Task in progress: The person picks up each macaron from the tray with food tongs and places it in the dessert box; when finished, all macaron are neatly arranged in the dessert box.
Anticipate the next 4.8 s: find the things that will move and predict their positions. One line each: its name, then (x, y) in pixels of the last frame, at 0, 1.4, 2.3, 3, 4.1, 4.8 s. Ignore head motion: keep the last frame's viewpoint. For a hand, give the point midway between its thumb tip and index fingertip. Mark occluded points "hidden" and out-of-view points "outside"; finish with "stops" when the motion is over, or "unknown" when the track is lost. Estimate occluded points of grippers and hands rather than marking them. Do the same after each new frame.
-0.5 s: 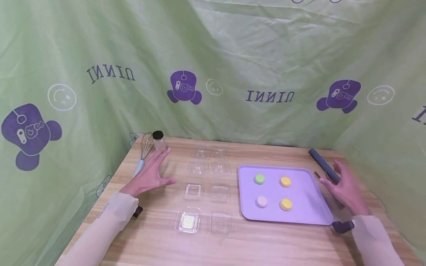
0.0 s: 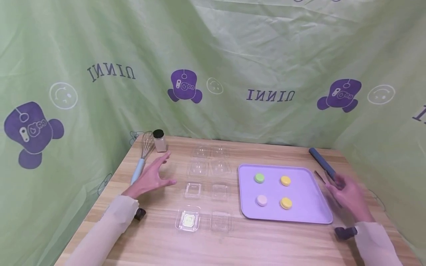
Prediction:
metal food tongs: (328, 184) (328, 184) (328, 184) (327, 183) (337, 171) (323, 155)
left hand: (172, 167) (187, 186) stops
right hand: (333, 181) (334, 188) (331, 189) (333, 189) (342, 174) (328, 160)

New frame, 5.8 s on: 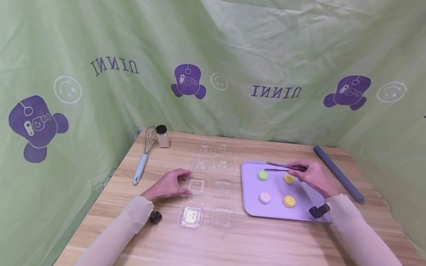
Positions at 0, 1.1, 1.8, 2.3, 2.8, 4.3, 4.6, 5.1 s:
metal food tongs: (285, 168) (279, 175) (283, 167) (294, 148) (290, 127) (218, 150) (210, 161) (206, 175)
green macaron: (263, 175) (263, 175) (267, 163) (277, 140) (272, 118) (199, 149) (192, 162) (192, 178)
right hand: (289, 170) (283, 178) (287, 169) (298, 150) (295, 129) (221, 152) (213, 162) (209, 176)

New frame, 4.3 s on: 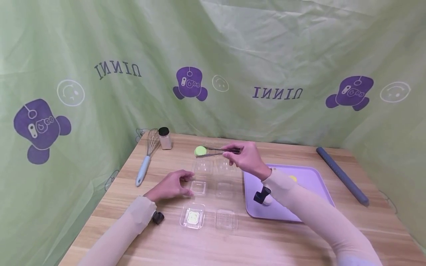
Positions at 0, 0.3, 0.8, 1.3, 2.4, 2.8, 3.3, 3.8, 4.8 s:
metal food tongs: (220, 151) (211, 163) (208, 176) (208, 181) (212, 170) (225, 157) (244, 148) (265, 143) (303, 144)
green macaron: (200, 151) (194, 163) (194, 180) (196, 185) (198, 185) (198, 185) (198, 185) (198, 185) hidden
left hand: (194, 185) (194, 185) (194, 186) (194, 185) (194, 185) (194, 185) (194, 184) (202, 177) (220, 186)
right hand: (223, 153) (215, 164) (211, 177) (212, 182) (216, 171) (229, 159) (247, 150) (269, 145) (308, 147)

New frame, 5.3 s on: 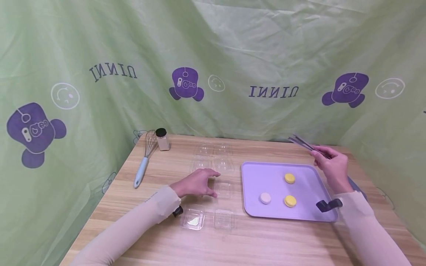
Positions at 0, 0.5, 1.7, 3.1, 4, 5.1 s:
metal food tongs: (308, 147) (308, 157) (306, 183) (319, 150) (261, 161) (236, 183)
yellow macaron: (290, 178) (290, 178) (290, 178) (305, 139) (243, 156) (220, 183)
right hand: (313, 150) (312, 160) (311, 185) (324, 153) (265, 163) (240, 184)

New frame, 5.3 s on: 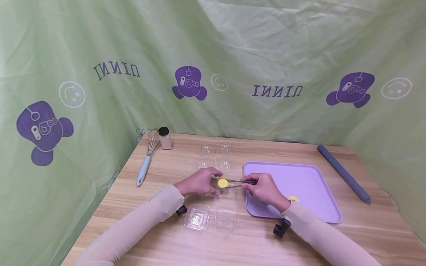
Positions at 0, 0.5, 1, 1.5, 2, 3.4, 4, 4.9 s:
metal food tongs: (238, 183) (237, 185) (237, 186) (237, 186) (238, 183) (276, 165) (298, 164) (294, 189)
left hand: (221, 186) (221, 186) (221, 186) (221, 186) (221, 186) (198, 183) (190, 209) (193, 216)
right hand: (242, 185) (241, 187) (241, 188) (241, 188) (242, 186) (279, 167) (302, 168) (299, 192)

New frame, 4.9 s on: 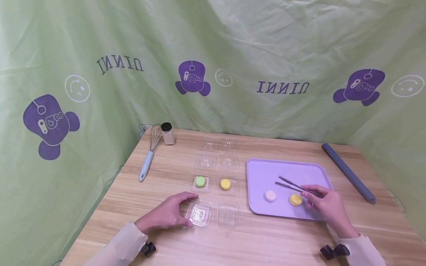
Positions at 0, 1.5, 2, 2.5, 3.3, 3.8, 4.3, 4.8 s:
metal food tongs: (298, 188) (289, 199) (290, 196) (295, 185) (292, 148) (268, 148) (245, 161) (223, 180)
pink macaron: (270, 196) (270, 194) (271, 190) (277, 176) (271, 138) (245, 141) (222, 157) (203, 180)
right hand: (303, 191) (292, 202) (293, 198) (300, 187) (296, 150) (271, 151) (248, 163) (228, 182)

